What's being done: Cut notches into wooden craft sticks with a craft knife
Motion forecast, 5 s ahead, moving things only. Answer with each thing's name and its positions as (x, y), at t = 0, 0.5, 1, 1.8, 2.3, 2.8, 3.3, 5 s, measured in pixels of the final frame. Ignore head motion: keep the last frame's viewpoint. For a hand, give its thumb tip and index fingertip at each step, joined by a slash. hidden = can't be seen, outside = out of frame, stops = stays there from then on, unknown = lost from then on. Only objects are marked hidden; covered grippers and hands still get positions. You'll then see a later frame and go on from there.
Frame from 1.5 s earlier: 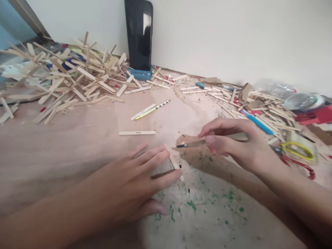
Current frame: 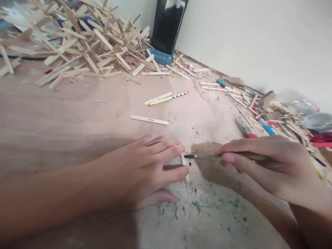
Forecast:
wooden craft stick: (184, 163) (186, 162) (189, 159) (189, 158) (178, 179) (172, 176) (173, 179) (173, 182)
slim metal craft knife: (222, 157) (219, 158) (213, 159) (217, 154) (230, 184) (211, 188) (205, 192) (198, 189)
left hand: (178, 196)/(181, 171) (180, 196)/(184, 170) (177, 197)/(190, 170) (178, 197)/(190, 169) (169, 203)/(177, 187) (169, 197)/(180, 159) (173, 210)/(180, 160) (177, 212)/(181, 160)
right hand: (222, 153)/(219, 158) (220, 158)/(217, 168) (210, 162)/(202, 167) (208, 159)/(203, 163) (239, 192)/(221, 190) (212, 195)/(198, 189) (211, 201)/(190, 189) (210, 196)/(190, 188)

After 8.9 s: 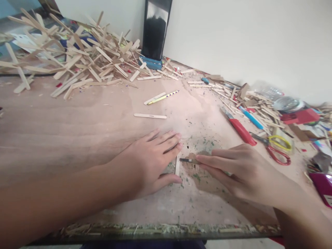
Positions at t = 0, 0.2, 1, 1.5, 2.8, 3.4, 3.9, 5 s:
wooden craft stick: (177, 163) (178, 164) (178, 162) (179, 161) (177, 162) (176, 172) (176, 168) (182, 167)
slim metal craft knife: (197, 161) (197, 162) (197, 161) (198, 162) (197, 161) (197, 172) (196, 173) (204, 166)
left hand: (182, 180)/(180, 147) (182, 179)/(181, 146) (182, 179)/(181, 145) (184, 178)/(182, 144) (182, 179)/(180, 145) (185, 190)/(179, 153) (179, 184)/(179, 151) (188, 185)/(184, 148)
right hand: (208, 166)/(193, 161) (207, 165)/(193, 160) (204, 164)/(192, 161) (206, 163)/(192, 160) (203, 164)/(192, 162) (207, 180)/(197, 174) (209, 178)/(207, 190) (214, 169)/(203, 169)

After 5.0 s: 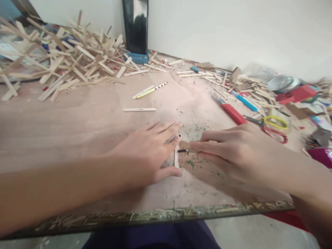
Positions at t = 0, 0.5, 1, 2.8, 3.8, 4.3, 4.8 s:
wooden craft stick: (176, 156) (206, 145) (210, 167) (202, 168) stops
slim metal craft knife: (195, 150) (216, 158) (239, 166) (218, 166) (220, 168) (219, 168) (215, 166)
left hand: (183, 171)/(178, 138) (211, 161)/(203, 135) (225, 182)/(211, 153) (204, 185)/(203, 151) (206, 187)/(203, 150) (203, 184)/(203, 151) (206, 184)/(204, 153)

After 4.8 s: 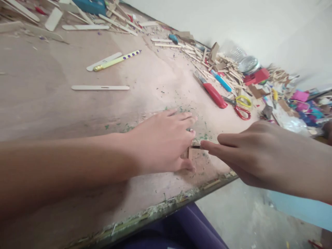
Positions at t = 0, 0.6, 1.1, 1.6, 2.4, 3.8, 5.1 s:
left hand: (193, 166)/(189, 136) (193, 170)/(187, 133) (193, 169)/(189, 133) (194, 169)/(188, 136) (195, 169)/(188, 137) (204, 171)/(190, 134) (196, 171)/(190, 134)
right hand: (227, 147)/(202, 151) (208, 152)/(201, 144) (221, 150)/(203, 145) (217, 150)/(202, 146) stops

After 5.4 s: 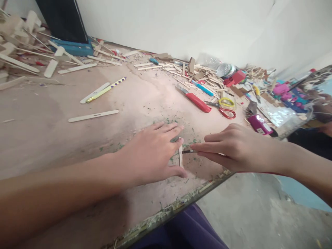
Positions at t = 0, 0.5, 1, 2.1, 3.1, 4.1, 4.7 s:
right hand: (202, 151)/(191, 150) (203, 148)/(191, 151) (208, 146)/(192, 149) (207, 153)/(190, 149) (204, 157)/(191, 151) (203, 158)/(191, 151) (203, 155)/(190, 149)

